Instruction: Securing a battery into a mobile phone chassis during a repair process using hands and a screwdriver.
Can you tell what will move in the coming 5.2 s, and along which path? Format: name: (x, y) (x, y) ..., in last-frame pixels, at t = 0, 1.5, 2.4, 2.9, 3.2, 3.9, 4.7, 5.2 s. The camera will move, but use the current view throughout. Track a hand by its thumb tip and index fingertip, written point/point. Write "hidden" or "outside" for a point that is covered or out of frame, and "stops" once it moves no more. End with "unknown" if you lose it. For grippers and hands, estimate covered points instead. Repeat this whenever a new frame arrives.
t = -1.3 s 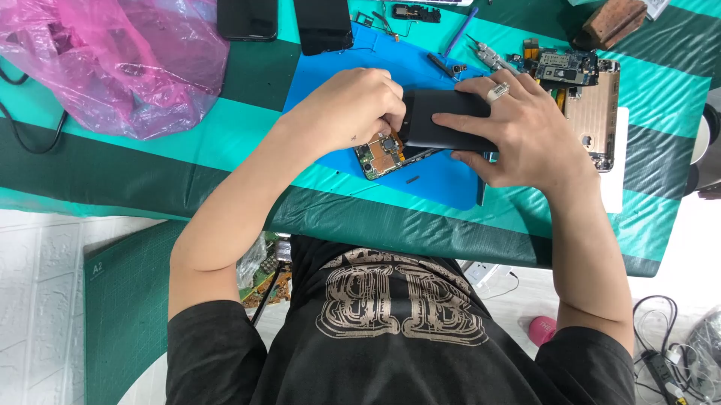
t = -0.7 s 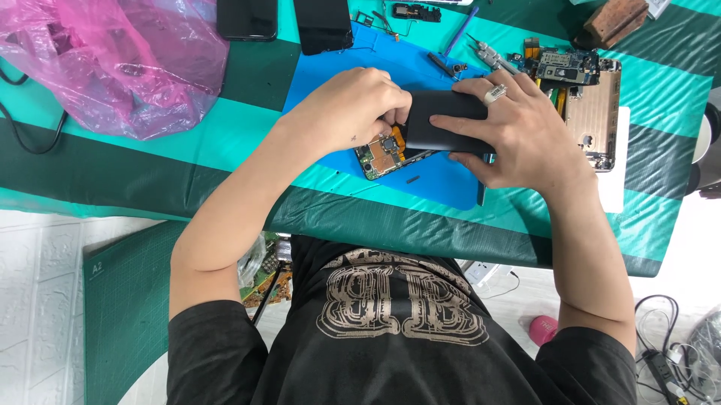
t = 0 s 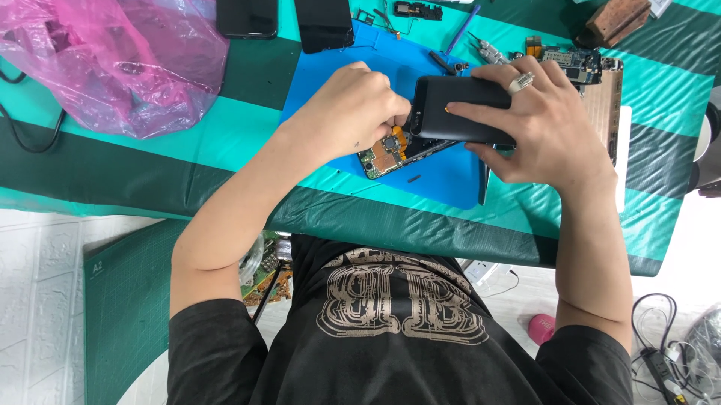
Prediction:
dark grey phone back cover: (479, 109) (466, 119) (520, 51) (543, 45) (520, 47) (544, 42) (440, 102) (444, 102)
phone chassis with black screen and circuit board: (403, 147) (403, 147) (403, 147) (414, 134) (414, 126) (441, 101) hidden hidden
left hand: (378, 118)/(393, 125) (388, 123)/(396, 107) (392, 107)/(393, 102) (365, 185)/(384, 107) (358, 168)/(385, 101) (380, 128)/(434, 33) (387, 126)/(436, 22) (397, 126)/(447, 26)
right hand: (465, 139)/(447, 106) (456, 149)/(437, 119) (493, 77)/(534, 15) (509, 74)/(564, 22) (483, 78)/(529, 35) (513, 68)/(566, 19) (421, 134)/(435, 84) (423, 128)/(436, 81)

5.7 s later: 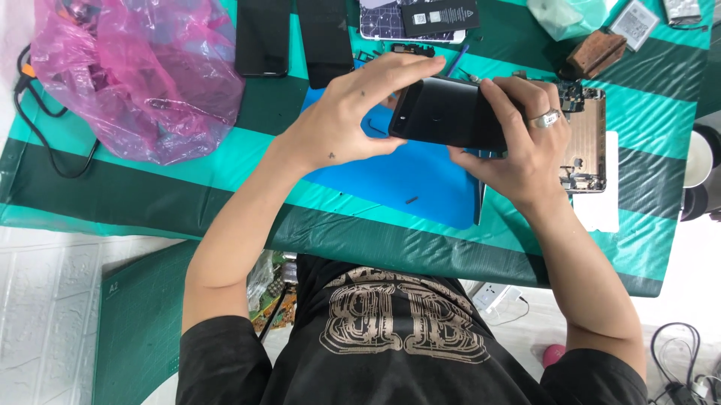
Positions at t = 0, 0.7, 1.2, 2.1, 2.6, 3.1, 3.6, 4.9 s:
dark grey phone back cover: (453, 115) (453, 113) (454, 116) (449, 118) (449, 114) (464, 120) (462, 139) (462, 145)
phone chassis with black screen and circuit board: hidden hidden hidden hidden (449, 104) (465, 109) (461, 122) (463, 130)
left hand: (408, 137)/(433, 69) (410, 139)/(427, 45) (416, 147)/(429, 53) (426, 159)/(428, 57) (424, 112)/(432, 96) (420, 127)/(430, 120) (415, 155)/(431, 141) (443, 145)/(450, 139)
right hand: (444, 134)/(483, 79) (439, 144)/(486, 79) (438, 142)/(484, 76) (427, 160)/(467, 81) (453, 123)/(480, 88) (483, 126)/(497, 106) (485, 145)/(501, 130) (461, 151)/(479, 147)

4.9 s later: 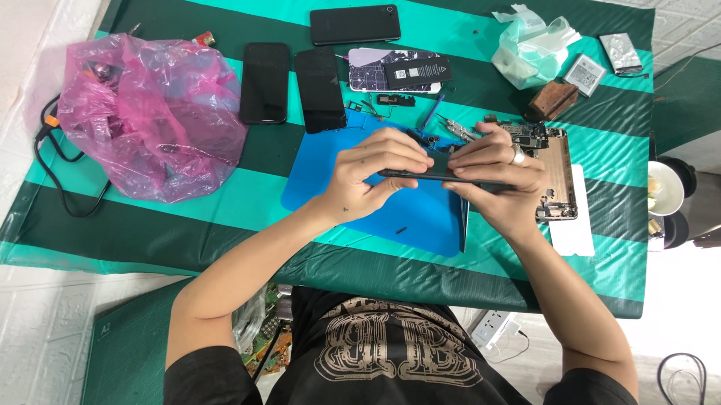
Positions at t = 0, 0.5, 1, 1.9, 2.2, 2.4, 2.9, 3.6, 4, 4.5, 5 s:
phone chassis with black screen and circuit board: (439, 165) (438, 174) (440, 167) (431, 180) (431, 184) (430, 181) (434, 167) (433, 158) (426, 151) (416, 155) (418, 153)
left hand: (423, 178)/(428, 173) (427, 193)/(431, 189) (412, 174)/(430, 159) (424, 202)/(434, 198) (427, 205)/(435, 203) (425, 202)/(432, 199) (422, 206)/(417, 193) (416, 177)/(415, 170) (422, 169)/(422, 164) (417, 167)/(424, 171) (424, 168)/(426, 164)
right hand: (439, 183)/(455, 179) (434, 194)/(444, 189) (443, 178)/(451, 175) (422, 195)/(427, 195) (427, 197)/(429, 201) (425, 191)/(427, 195) (446, 184)/(444, 185) (450, 190)/(461, 178) (436, 180)/(446, 172) (428, 182)/(443, 164) (435, 180)/(443, 172)

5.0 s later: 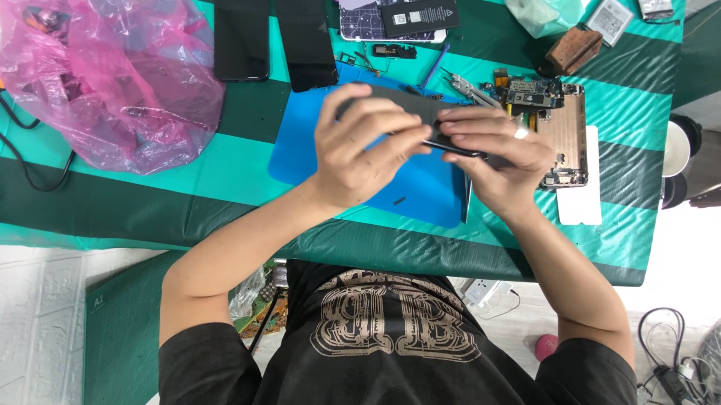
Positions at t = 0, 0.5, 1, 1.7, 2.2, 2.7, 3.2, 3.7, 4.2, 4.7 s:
phone chassis with black screen and circuit board: (420, 118) (412, 131) (420, 139) (425, 134) (427, 135) (431, 143) (428, 133) (453, 116) (455, 114) (468, 99)
left hand: (427, 136)/(430, 132) (430, 146)/(431, 144) (423, 151)/(423, 146) (427, 161)/(429, 148) (426, 164)/(428, 157) (432, 167)/(427, 153) (411, 167)/(412, 168) (417, 146)/(422, 143) (411, 150)/(414, 157) (418, 160)/(424, 166)
right hand: (439, 150)/(449, 140) (428, 156)/(433, 145) (435, 158)/(445, 140) (433, 156)/(443, 149) (430, 166)/(442, 153) (435, 161)/(447, 135) (439, 129)/(447, 123) (483, 124)/(459, 125) (496, 130)/(459, 131) (491, 137)/(468, 131)

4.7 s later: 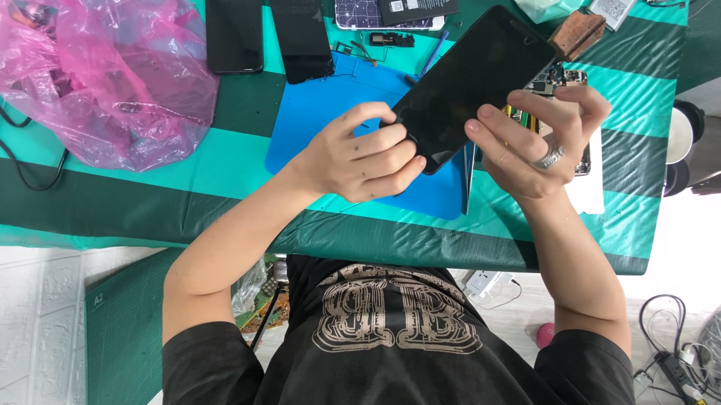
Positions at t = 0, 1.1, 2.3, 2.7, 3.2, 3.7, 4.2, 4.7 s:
phone chassis with black screen and circuit board: (467, 88) (474, 100) (444, 141) (442, 128) (435, 114) (426, 125) (498, 92) (474, 100)
left hand: (416, 151)/(422, 158) (438, 160)/(437, 148) (428, 141)/(434, 139) (429, 134)/(433, 119) (407, 109)/(410, 93) (394, 90)/(392, 74) (387, 84)/(398, 76) (417, 119)/(428, 94)
right hand: (491, 127)/(467, 121) (527, 95)/(505, 98) (467, 143)/(445, 132) (476, 128)/(448, 115) (473, 114)/(443, 88) (408, 180)/(384, 140) (450, 151)/(438, 91) (470, 135)/(422, 101)

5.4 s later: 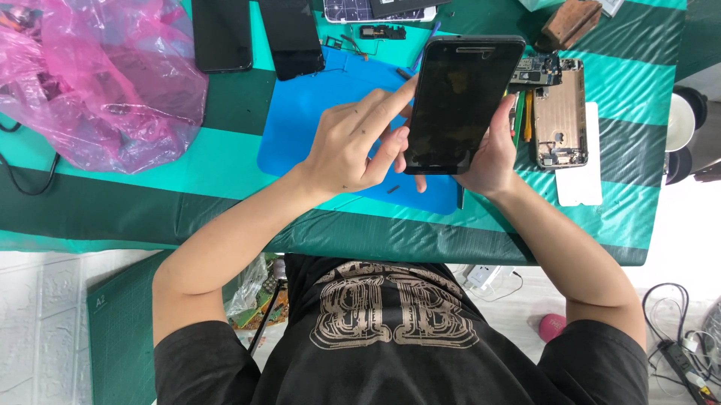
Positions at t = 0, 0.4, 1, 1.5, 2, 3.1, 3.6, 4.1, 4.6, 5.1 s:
phone chassis with black screen and circuit board: (460, 105) (454, 99) (453, 94) (448, 88) (448, 89) (449, 89) (445, 88) (444, 90) (443, 93) (456, 101)
left hand: (401, 124)/(416, 87) (400, 121)/(413, 80) (419, 134)/(411, 73) (433, 163)/(408, 66) (433, 159)/(409, 65) (430, 154)/(408, 64) (430, 156)/(406, 61) (427, 154)/(405, 61) (425, 154)/(404, 62) (426, 165)/(411, 79)
right hand: (509, 99)/(406, 101) (494, 105)/(412, 80) (490, 99)/(412, 82) (485, 92)/(414, 68) (487, 91)/(428, 67) (486, 94)/(416, 68) (484, 90)/(412, 67) (484, 90)/(407, 78) (484, 89)/(405, 82) (494, 114)/(409, 84)

